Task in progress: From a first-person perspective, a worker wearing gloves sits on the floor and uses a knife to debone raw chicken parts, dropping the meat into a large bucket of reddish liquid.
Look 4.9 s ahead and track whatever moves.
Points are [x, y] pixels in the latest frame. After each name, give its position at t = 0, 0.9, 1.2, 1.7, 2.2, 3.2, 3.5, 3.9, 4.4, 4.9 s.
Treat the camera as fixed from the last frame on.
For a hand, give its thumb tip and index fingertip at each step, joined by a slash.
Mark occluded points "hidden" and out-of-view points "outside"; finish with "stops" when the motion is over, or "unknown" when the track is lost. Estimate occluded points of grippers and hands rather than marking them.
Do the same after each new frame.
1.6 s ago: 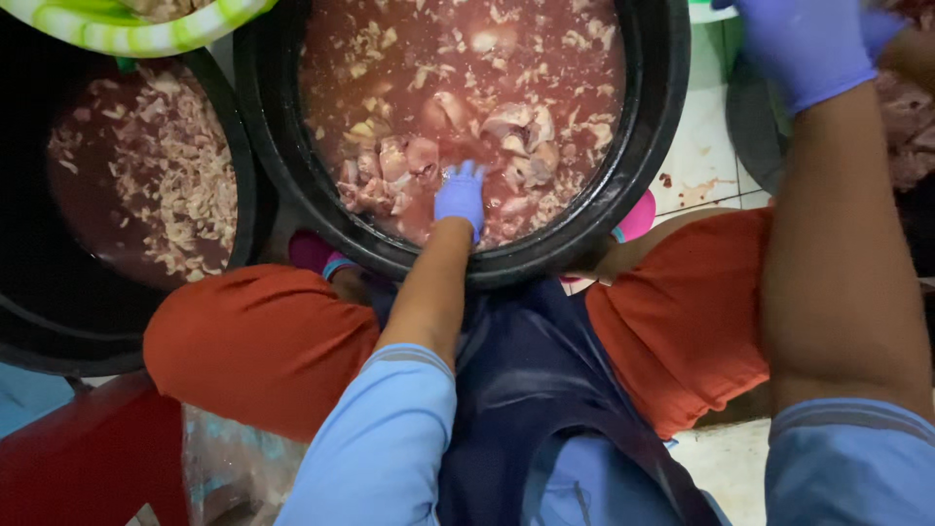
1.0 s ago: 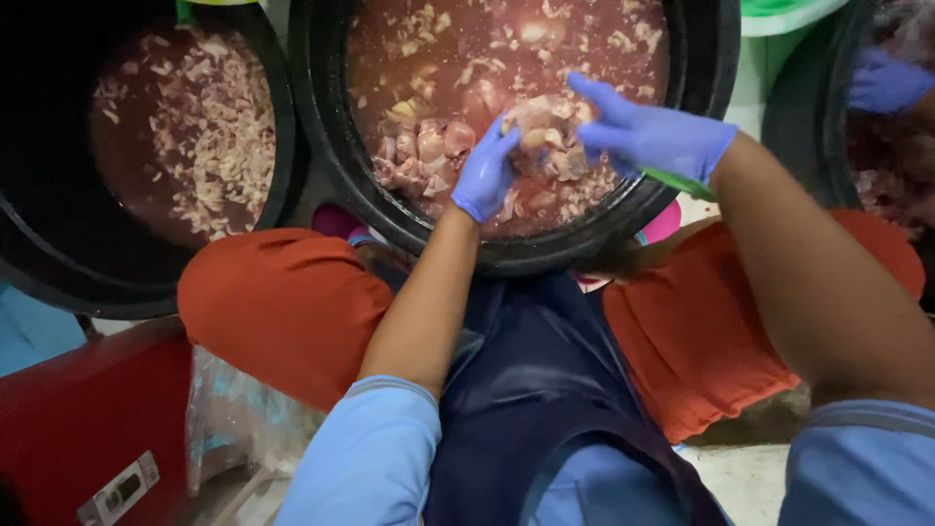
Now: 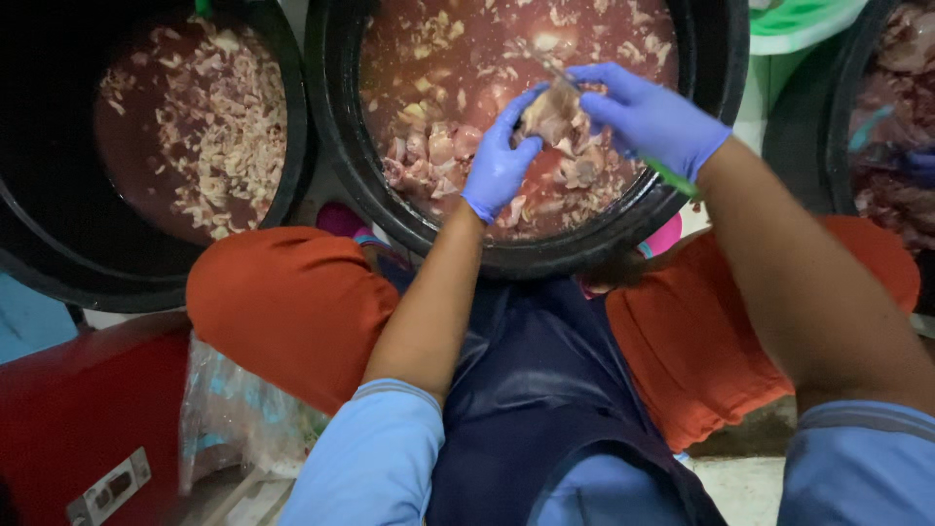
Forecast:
green-handled knife: [611, 120] [600, 64] [693, 63] [597, 122] [597, 102] hidden hidden [702, 79] [581, 148] [581, 136]
raw chicken piece: [552, 113] [549, 105] [543, 116] [537, 127] [560, 115] hidden hidden hidden hidden hidden
raw chicken piece with pale skin: hidden hidden hidden hidden hidden hidden hidden [530, 155] [540, 131] [533, 135]
left hand: [539, 151]/[543, 97] [537, 136]/[544, 100] [532, 140]/[543, 106] [535, 128]/[538, 117] [514, 111]/[531, 99] [527, 167]/[528, 149] [524, 217]/[523, 195] [523, 144]/[526, 134] [534, 138]/[538, 106] [532, 127]/[530, 115]
right hand: [586, 109]/[567, 86] [589, 72]/[577, 42] [662, 14]/[667, 30] [553, 153]/[562, 85] [564, 125]/[567, 130] unknown

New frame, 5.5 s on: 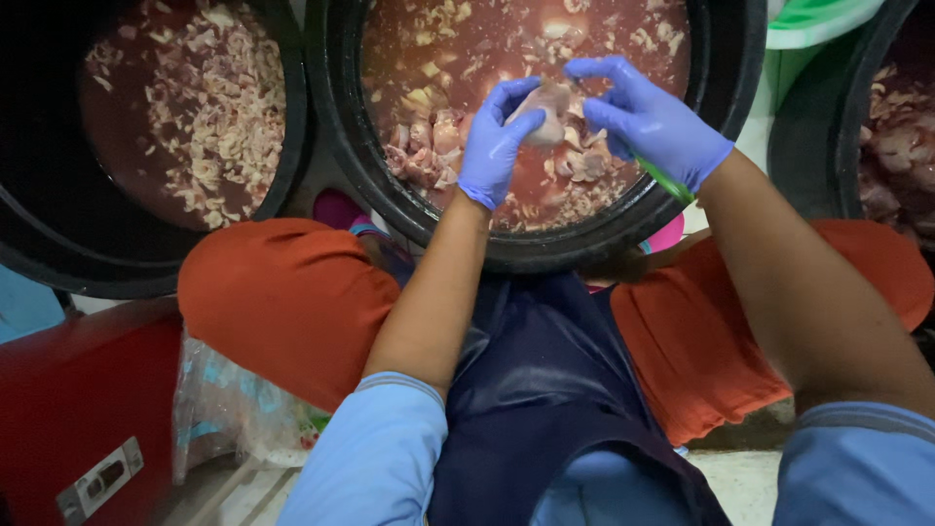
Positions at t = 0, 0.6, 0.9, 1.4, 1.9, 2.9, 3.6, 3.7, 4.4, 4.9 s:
green-handled knife: [614, 134] [626, 120] [628, 122] [616, 106] [613, 136] [631, 104] [616, 108] [616, 105] [608, 112] [625, 108]
raw chicken piece with pale skin: [542, 114] [544, 109] [544, 104] [564, 113] [542, 95] [546, 102] [552, 103] [552, 105] [562, 119] [574, 113]
left hand: [542, 120]/[540, 93] [540, 125]/[538, 83] [536, 131]/[530, 71] [569, 141]/[575, 99] [525, 100]/[565, 94] [566, 123]/[543, 84] [554, 113]/[560, 96] [566, 129]/[562, 95] [518, 122]/[527, 142] [547, 143]/[546, 146]
right hand: [583, 117]/[568, 81] [604, 96]/[598, 72] [588, 109]/[603, 64] [586, 124]/[582, 76] [586, 115]/[582, 72] [594, 89]/[598, 44] [583, 112]/[575, 87] [584, 112]/[577, 88] [581, 131]/[574, 106] [595, 126]/[585, 95]

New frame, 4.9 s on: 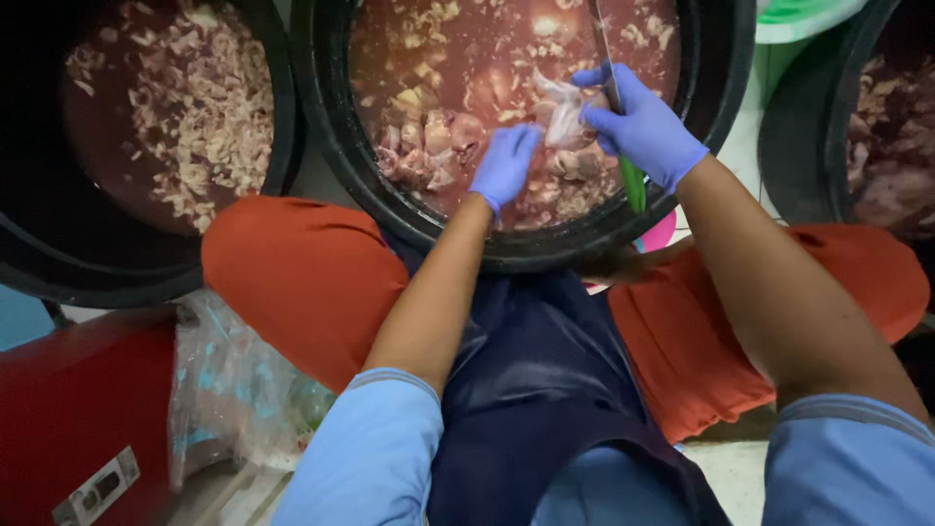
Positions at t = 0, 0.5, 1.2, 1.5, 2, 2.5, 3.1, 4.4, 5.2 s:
green-handled knife: [617, 105] [608, 104] [574, 107] [568, 142] [531, 152] [554, 149] [551, 149] [547, 209] [536, 177]
raw chicken piece with pale skin: [565, 111] [550, 113] [514, 107] [448, 94] [461, 118] [507, 136] [497, 136] [516, 164] [500, 149]
left hand: [538, 141]/[538, 144] [566, 121]/[557, 101] [511, 108]/[518, 91] [448, 96]/[445, 89] [467, 127]/[459, 105] [503, 134]/[510, 138] [505, 131]/[508, 116] [515, 175]/[524, 175] [501, 149]/[514, 126]
right hand: [587, 123]/[576, 93] [581, 134]/[567, 89] [547, 125]/[546, 110] [535, 149]/[534, 133] [520, 128]/[520, 143] [559, 128]/[549, 113] [543, 141]/[530, 123] [513, 160]/[518, 163] [528, 147]/[511, 166]

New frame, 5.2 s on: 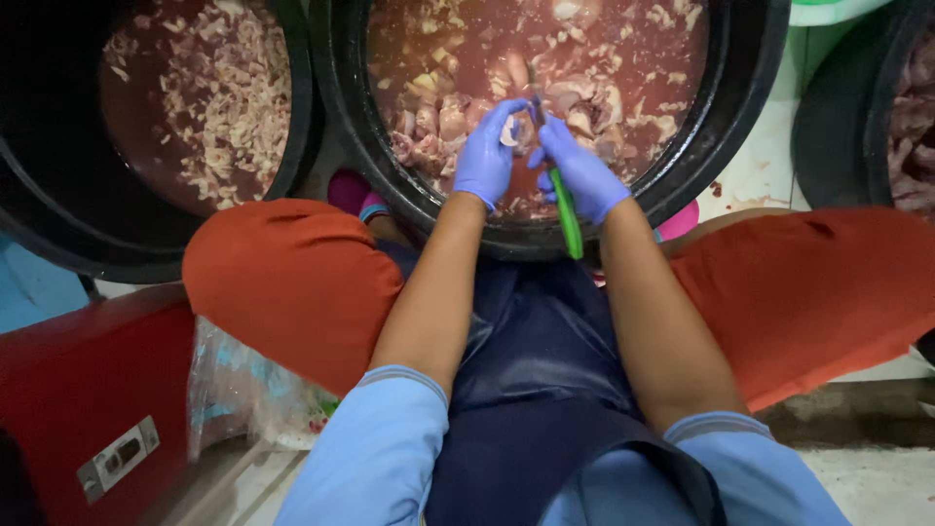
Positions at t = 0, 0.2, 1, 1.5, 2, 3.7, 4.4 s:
green-handled knife: [551, 161] [567, 197] [531, 151] [535, 142] [566, 206] hidden [831, 19]
raw chicken piece with pale skin: [514, 131] [517, 127] [515, 146] [515, 143] [534, 145] hidden hidden
left hand: [516, 132]/[529, 108] [511, 135]/[533, 104] [514, 146]/[520, 135] [519, 152]/[526, 143] [532, 167]/[533, 166] [591, 165]/[612, 140] [530, 181]/[532, 159]
right hand: [543, 130]/[526, 150] [532, 166]/[526, 121] [514, 166]/[512, 119] [519, 157]/[520, 122] [534, 152]/[544, 151] unknown

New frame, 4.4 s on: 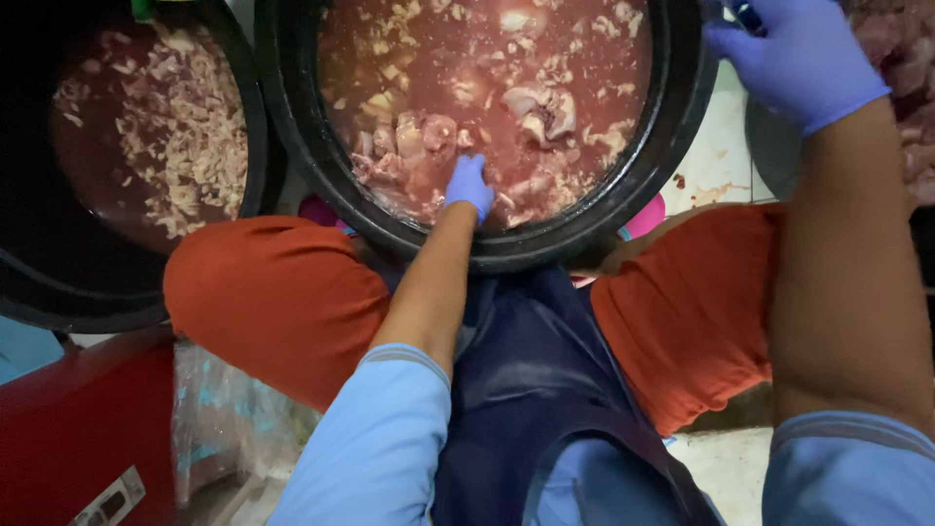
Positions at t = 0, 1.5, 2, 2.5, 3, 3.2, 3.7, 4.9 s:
green-handled knife: [748, 18] [594, 83] [605, 80] [561, 122] [545, 107] [545, 103] [598, 90] [635, 61]
raw chicken piece: hidden [537, 124] [540, 109] [516, 122] [504, 93] [497, 103] [511, 109] [465, 48]
left hand: [491, 191]/[491, 169] [520, 111]/[535, 111] [553, 134]/[539, 84] [511, 121]/[515, 98] [505, 124]/[504, 83] [499, 125]/[495, 89] [500, 139]/[511, 96] [463, 46]/[466, 24]
right hand: [712, 40]/[723, 17] [559, 104]/[564, 110] [558, 72]/[562, 84] [537, 131]/[528, 52] [525, 124]/[512, 59] [524, 119]/[503, 77] [549, 51]/[545, 38] [602, 24]/outside

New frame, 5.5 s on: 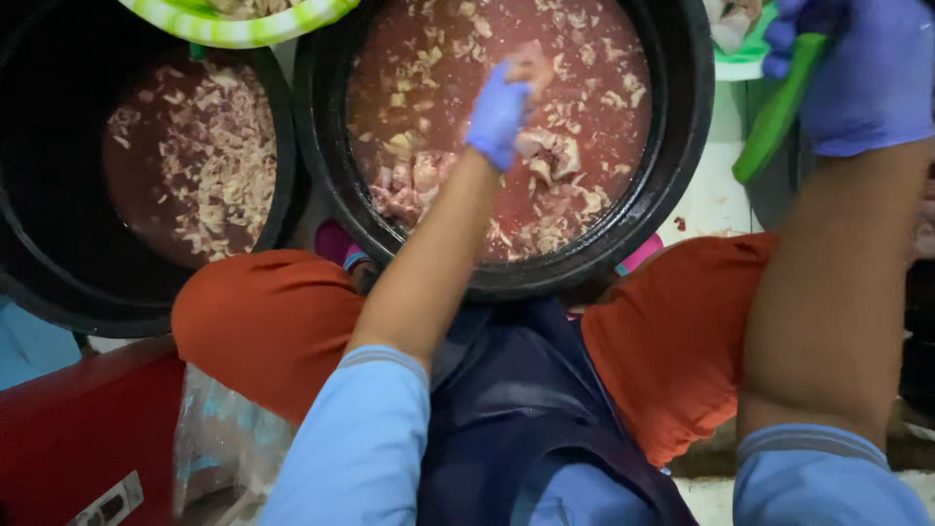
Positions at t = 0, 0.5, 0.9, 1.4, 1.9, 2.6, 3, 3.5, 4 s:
green-handled knife: [811, 44] [806, 44] [803, 45] [762, 61] [659, 107] [572, 153] [566, 173] [541, 182] [565, 170]
raw chicken piece: hidden hidden hidden hidden [506, 180] [507, 159] stops
left hand: [546, 81]/[542, 52] [570, 109]/[589, 81] [506, 209]/[521, 186] [506, 218]/[506, 197] [485, 166]/[508, 176] [507, 166]/[516, 148] [519, 170]/[522, 151] [528, 177]/[521, 152] [512, 162]/[516, 143]

